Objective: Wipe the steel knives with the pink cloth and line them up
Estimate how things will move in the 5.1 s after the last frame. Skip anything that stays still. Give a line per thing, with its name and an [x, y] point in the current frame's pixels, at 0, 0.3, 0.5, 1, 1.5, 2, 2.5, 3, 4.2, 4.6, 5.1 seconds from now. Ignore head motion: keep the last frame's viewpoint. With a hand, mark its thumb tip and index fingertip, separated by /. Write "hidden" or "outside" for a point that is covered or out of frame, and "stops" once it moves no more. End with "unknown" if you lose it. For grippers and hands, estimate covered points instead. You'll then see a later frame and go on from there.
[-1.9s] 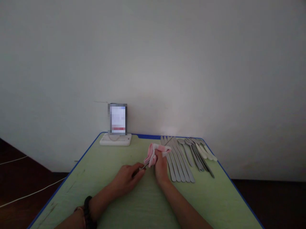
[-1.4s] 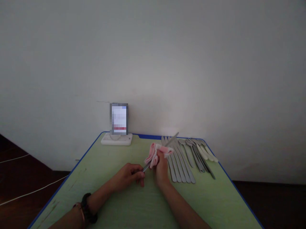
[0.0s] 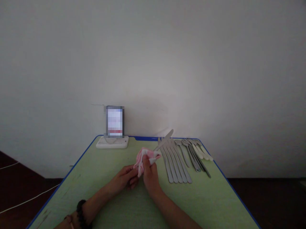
pink and white cloth: hidden [164, 145] [155, 150] [146, 157] [146, 158] [146, 158] [146, 158] [146, 157] [162, 147] [168, 135] [166, 143]
steel table knife: [153, 153] [155, 156] [153, 155] [150, 156] [150, 157] [149, 157] [149, 157] [149, 157] [152, 161] [155, 152] [156, 158]
left hand: [140, 167]/[136, 177] [137, 169]/[131, 181] [141, 167]/[136, 179] [142, 171]/[136, 181] [143, 172]/[136, 181] [143, 172]/[136, 181] [142, 172]/[136, 181] [142, 172]/[136, 181] [142, 174]/[134, 186] [141, 172]/[133, 184] [143, 175]/[136, 188]

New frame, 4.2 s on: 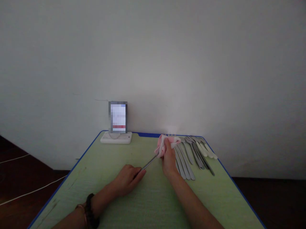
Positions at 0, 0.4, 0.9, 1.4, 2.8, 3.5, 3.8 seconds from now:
pink and white cloth: [165, 144] [172, 132] [170, 140] [159, 151] [148, 155] stops
steel table knife: [155, 157] [158, 149] [159, 154] [156, 156] [151, 155] stops
left hand: [145, 170]/[137, 181] [144, 167]/[136, 178] [146, 170]/[139, 183] [145, 171]/[139, 179] stops
right hand: [164, 139]/[161, 147] [187, 129]/[170, 134] [176, 133]/[165, 135] [163, 144]/[152, 149] [153, 147]/[145, 152] stops

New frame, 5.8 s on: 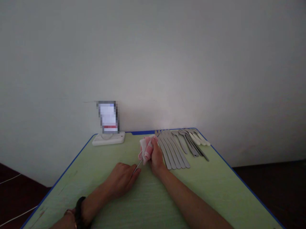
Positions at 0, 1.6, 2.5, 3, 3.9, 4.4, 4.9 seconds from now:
pink and white cloth: [147, 148] [150, 140] [136, 152] [148, 141] hidden hidden [152, 139]
steel table knife: [146, 155] [148, 149] [147, 143] [151, 144] [157, 145] [152, 146] [153, 144]
left hand: [139, 169]/[135, 176] [140, 161]/[132, 183] [137, 160]/[134, 175] [140, 163]/[134, 179] [141, 166]/[138, 180] [140, 164]/[137, 177] [137, 161]/[136, 165]
right hand: [155, 136]/[143, 142] [159, 130]/[151, 145] [137, 145]/[136, 151] [155, 131]/[150, 141] unknown

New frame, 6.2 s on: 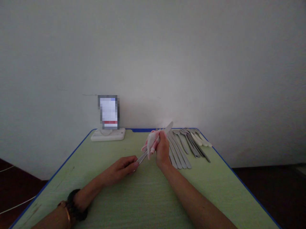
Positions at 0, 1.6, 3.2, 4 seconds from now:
pink and white cloth: [153, 142] [151, 140] [143, 169] [151, 140]
steel table knife: [153, 146] [157, 134] [125, 148] [129, 169]
left hand: [139, 163]/[133, 171] [135, 149]/[135, 153] [129, 144]/[129, 148] [135, 149]/[136, 160]
right hand: [162, 130]/[149, 135] [156, 126]/[149, 135] [135, 160]/[141, 159] [157, 126]/[152, 135]

